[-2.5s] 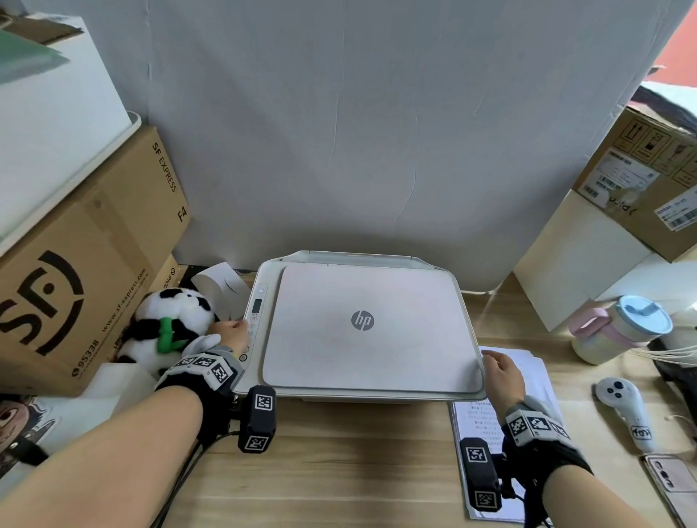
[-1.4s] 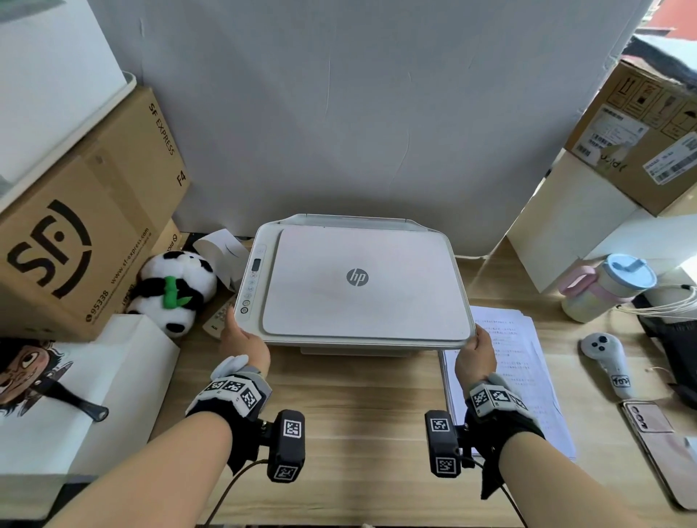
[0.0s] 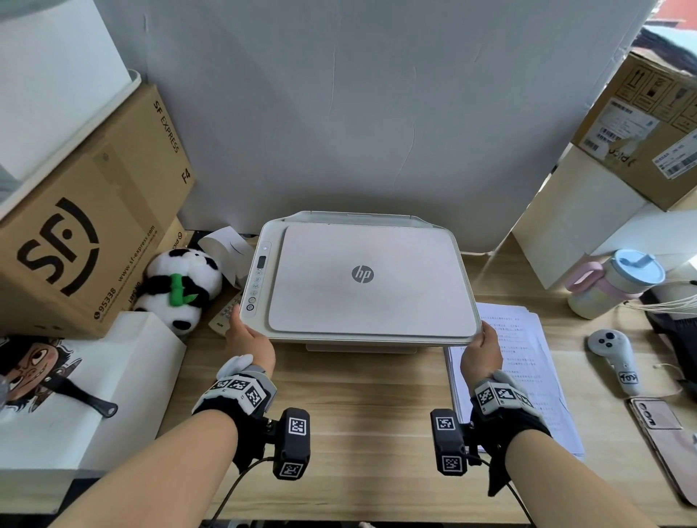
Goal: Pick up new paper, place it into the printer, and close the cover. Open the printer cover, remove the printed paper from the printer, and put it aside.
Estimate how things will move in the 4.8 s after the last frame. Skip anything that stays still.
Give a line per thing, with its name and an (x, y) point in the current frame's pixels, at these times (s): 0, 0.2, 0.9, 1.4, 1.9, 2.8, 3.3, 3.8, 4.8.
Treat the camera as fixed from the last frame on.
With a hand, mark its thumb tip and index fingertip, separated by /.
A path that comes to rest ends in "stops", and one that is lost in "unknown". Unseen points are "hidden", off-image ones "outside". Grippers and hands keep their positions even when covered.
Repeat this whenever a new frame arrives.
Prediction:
white HP printer lid: (367, 280) (367, 280) (367, 280) (367, 280) (368, 279) (378, 166) (375, 158) stops
printed paper sheet: hidden hidden hidden hidden hidden (362, 283) (364, 280) (373, 255) (365, 321)
left hand: (243, 329)/(235, 303) (243, 329)/(236, 305) (244, 330)/(235, 305) (243, 323)/(231, 303) (272, 296)/(260, 297) (283, 137)/(287, 141) (271, 194)/(280, 198) (293, 255)/(288, 249) (287, 304)/(289, 299)
right hand: (482, 331)/(476, 321) (482, 331)/(476, 321) (482, 330)/(478, 323) (481, 328)/(478, 323) (482, 334)/(478, 325) (433, 280)/(438, 278) (426, 286)/(430, 286) (451, 260)/(443, 255) (434, 322)/(433, 327)

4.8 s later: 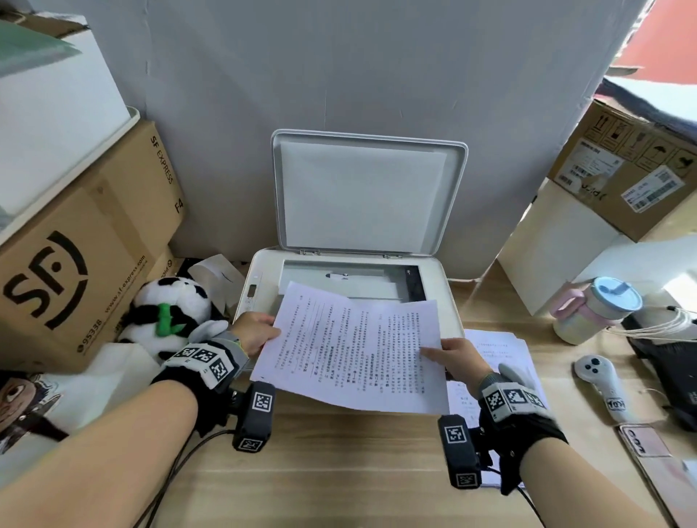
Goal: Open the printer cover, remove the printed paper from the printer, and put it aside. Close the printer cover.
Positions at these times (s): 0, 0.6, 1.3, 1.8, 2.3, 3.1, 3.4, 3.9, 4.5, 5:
white HP printer lid: (366, 195) (366, 195) (366, 195) (366, 195) (366, 195) (367, 190) (367, 190) (370, 210) (360, 296) (358, 306)
printed paper sheet: (355, 351) (511, 301) (503, 402) (495, 379) (491, 407) stops
left hand: (277, 334)/(279, 329) (349, 290)/(363, 299) (350, 306)/(365, 313) (336, 303)/(351, 309) (301, 293)/(316, 296) (282, 206)/(267, 192) (276, 207)/(270, 192) (253, 215)/(264, 212) (257, 301)/(258, 306) (268, 328)/(259, 323)
right hand: (423, 351)/(422, 356) (523, 380)/(528, 382) (517, 458)/(515, 464) (516, 417)/(515, 420) (502, 365)/(499, 363) (442, 219)/(455, 210) (443, 215)/(453, 199) (472, 223)/(462, 220) (466, 312)/(456, 316) (450, 338)/(453, 342)

